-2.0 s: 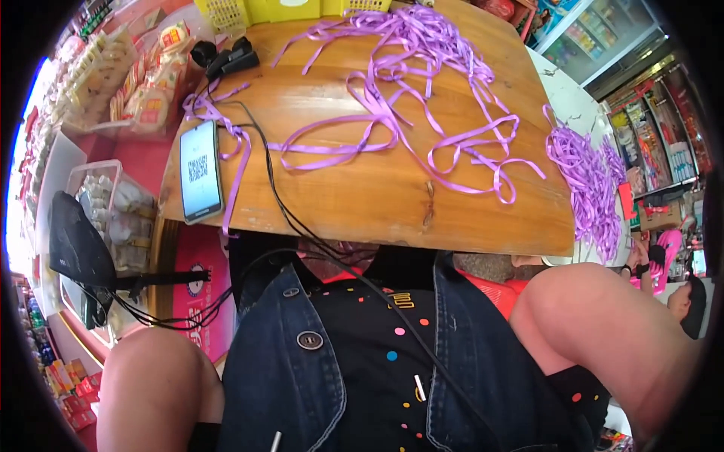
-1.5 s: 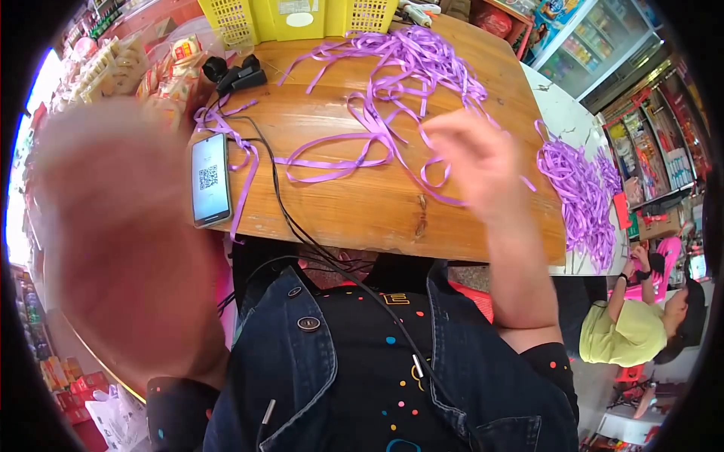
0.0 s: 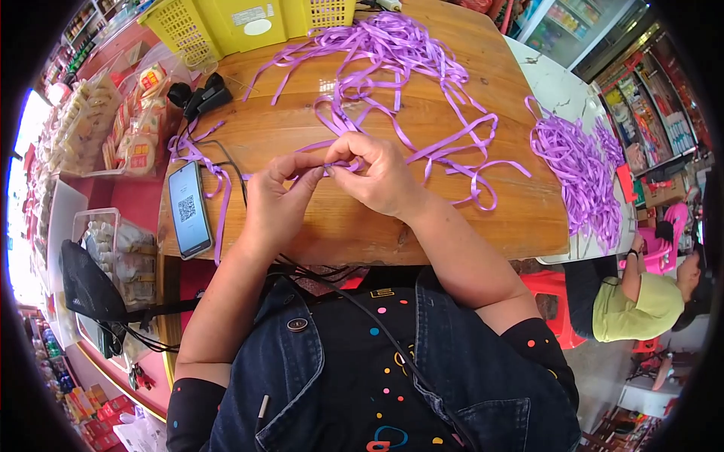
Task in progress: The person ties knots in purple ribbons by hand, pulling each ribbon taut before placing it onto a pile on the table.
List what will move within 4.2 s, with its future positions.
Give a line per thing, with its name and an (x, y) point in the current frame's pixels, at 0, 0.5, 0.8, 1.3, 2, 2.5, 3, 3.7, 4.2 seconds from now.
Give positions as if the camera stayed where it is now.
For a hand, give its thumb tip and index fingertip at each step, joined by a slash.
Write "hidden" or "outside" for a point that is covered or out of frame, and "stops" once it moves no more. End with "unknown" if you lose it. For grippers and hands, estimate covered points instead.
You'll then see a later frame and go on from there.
purple satin ribbon: (328, 168) (329, 113) (332, 105) (380, 118) (333, 176) (309, 158) (327, 173) (339, 172) (345, 177)
left hand: (320, 172)/(320, 161) (252, 132)/(259, 127) (237, 132)/(245, 125) (304, 227)/(323, 205) (354, 178)/(355, 153) (302, 160)/(309, 165) (316, 170)/(322, 175) (330, 184)/(337, 175) (340, 190)/(344, 181)
right hand: (334, 168)/(334, 164) (403, 109)/(400, 103) (429, 96)/(424, 86) (438, 89)/(435, 86) (346, 184)/(339, 178) (375, 323)/(362, 337) (348, 178)/(332, 156) (347, 175)/(349, 172) (347, 178)/(360, 186)

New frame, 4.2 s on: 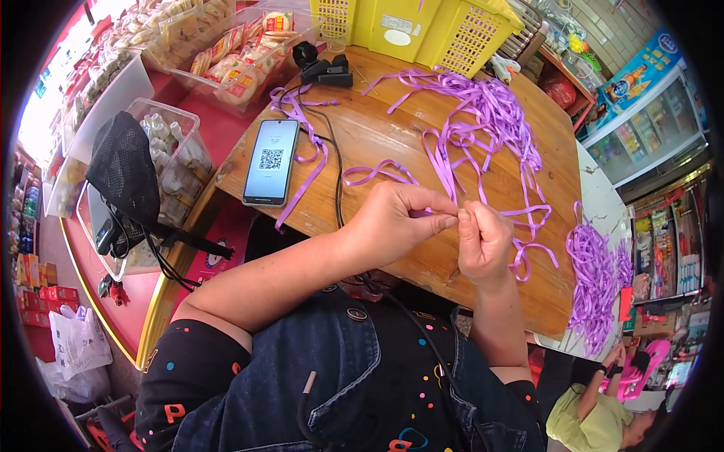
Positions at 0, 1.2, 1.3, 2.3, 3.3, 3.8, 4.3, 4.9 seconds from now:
purple satin ribbon: (456, 209) (464, 227) (464, 227) (443, 216) (444, 203) stops
left hand: (450, 218)/(452, 212) (454, 230)/(458, 229) (456, 235)/(459, 234) (440, 222)/(441, 210) (446, 211)/(444, 206) (443, 206)/(440, 211) (443, 204)/(444, 208) (437, 202)/(439, 201)
right hand: (460, 211)/(464, 222) (479, 216)/(479, 228) (480, 214)/(480, 227) (454, 220)/(459, 218) (459, 202)/(449, 207) (454, 207)/(453, 209) (458, 208)/(455, 200) (458, 207)/(457, 192)

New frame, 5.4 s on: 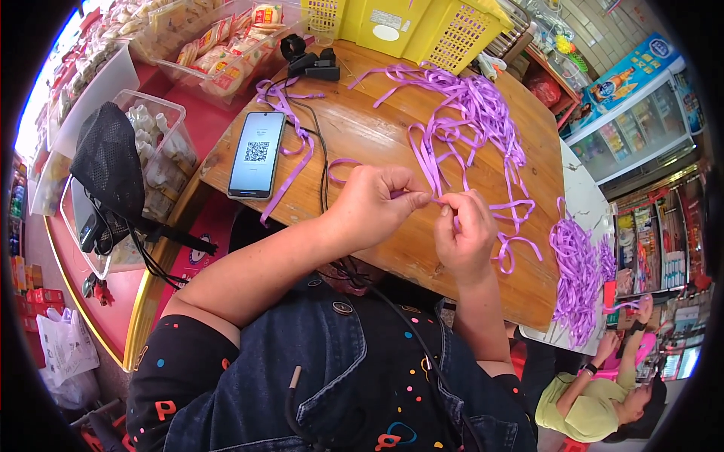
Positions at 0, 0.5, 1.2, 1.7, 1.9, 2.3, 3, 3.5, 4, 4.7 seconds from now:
purple satin ribbon: (436, 200) (422, 184) (439, 170) (446, 170) (447, 174) (445, 207) (444, 184) (446, 213) (441, 218) (437, 220)
left hand: (423, 194)/(420, 197) (373, 121)/(374, 132) (339, 100)/(346, 103) (329, 95)/(336, 93) (332, 96)/(338, 94) (432, 207)/(434, 164) (394, 165)/(392, 150) (444, 344)/(453, 330) (435, 221)/(432, 220) (438, 221)/(436, 224)
right hand: (446, 207)/(447, 200) (453, 206)/(442, 208) (518, 195)/(513, 184) (532, 194)/(529, 184) (531, 194)/(529, 183) (459, 207)/(453, 197) (487, 206)/(485, 206) (468, 218)/(468, 217) (454, 225)/(453, 215) (445, 223)/(448, 220)

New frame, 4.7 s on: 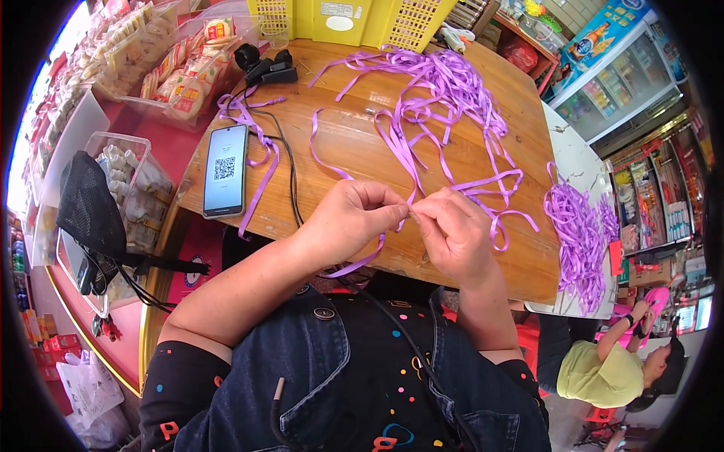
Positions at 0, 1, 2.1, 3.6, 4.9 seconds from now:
left hand: (409, 210)/(410, 212) (412, 210)/(411, 214) (411, 209)/(409, 217) (410, 212)/(406, 221) (400, 213)/(396, 206)

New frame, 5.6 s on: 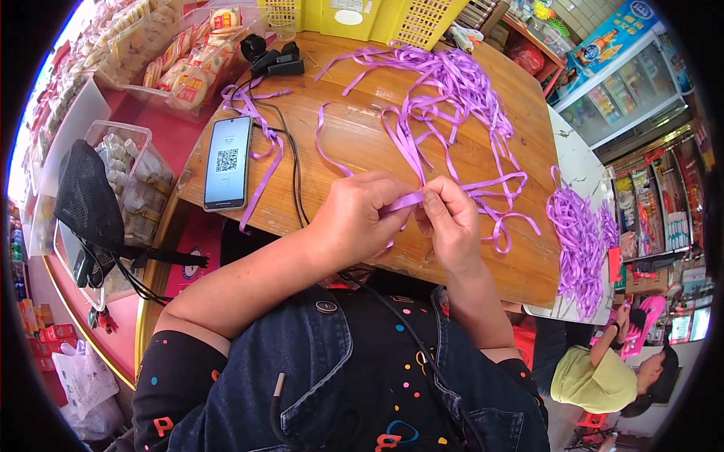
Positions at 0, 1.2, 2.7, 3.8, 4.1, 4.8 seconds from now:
purple satin ribbon: (412, 199) (406, 197) (415, 198) (415, 198) (410, 208) (398, 220)
left hand: (405, 205)/(407, 196) (404, 201)/(399, 204) (409, 202)/(407, 201) (402, 198)/(400, 196) (404, 202)/(401, 202) (382, 181)/(377, 189)
right hand: (425, 193)/(418, 201) (415, 201)/(413, 202) (423, 205)/(426, 199) (426, 203)/(429, 195) (419, 207)/(422, 188) (403, 222)/(408, 216)

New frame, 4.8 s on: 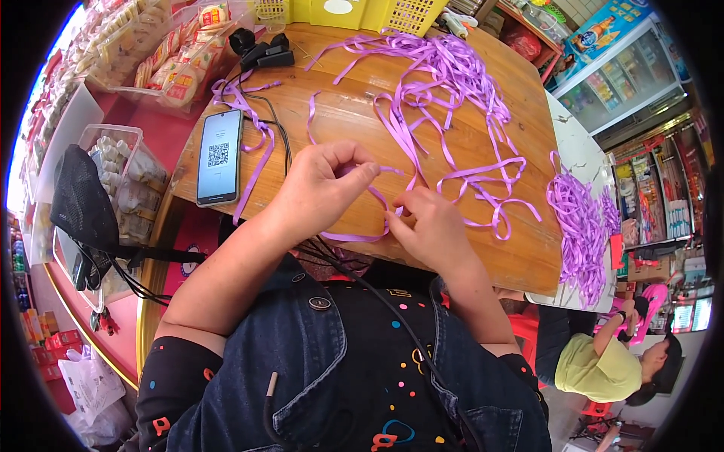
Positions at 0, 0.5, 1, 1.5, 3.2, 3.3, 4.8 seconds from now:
purple satin ribbon: (394, 208) (413, 190) (417, 195) (444, 159) (435, 188) (435, 188) (420, 197)
left hand: (375, 168)/(370, 176) (396, 198)/(396, 178) (419, 201)/(419, 214) (358, 158)/(362, 167) (423, 197)/(421, 191) (421, 195)/(419, 189) (417, 202)/(422, 189)
right hand: (399, 210)/(405, 204) (417, 185)/(417, 178) (425, 196)/(414, 188) (528, 164)/(522, 160) (440, 194)/(443, 187) (439, 195)/(441, 189) (430, 196)/(422, 196)

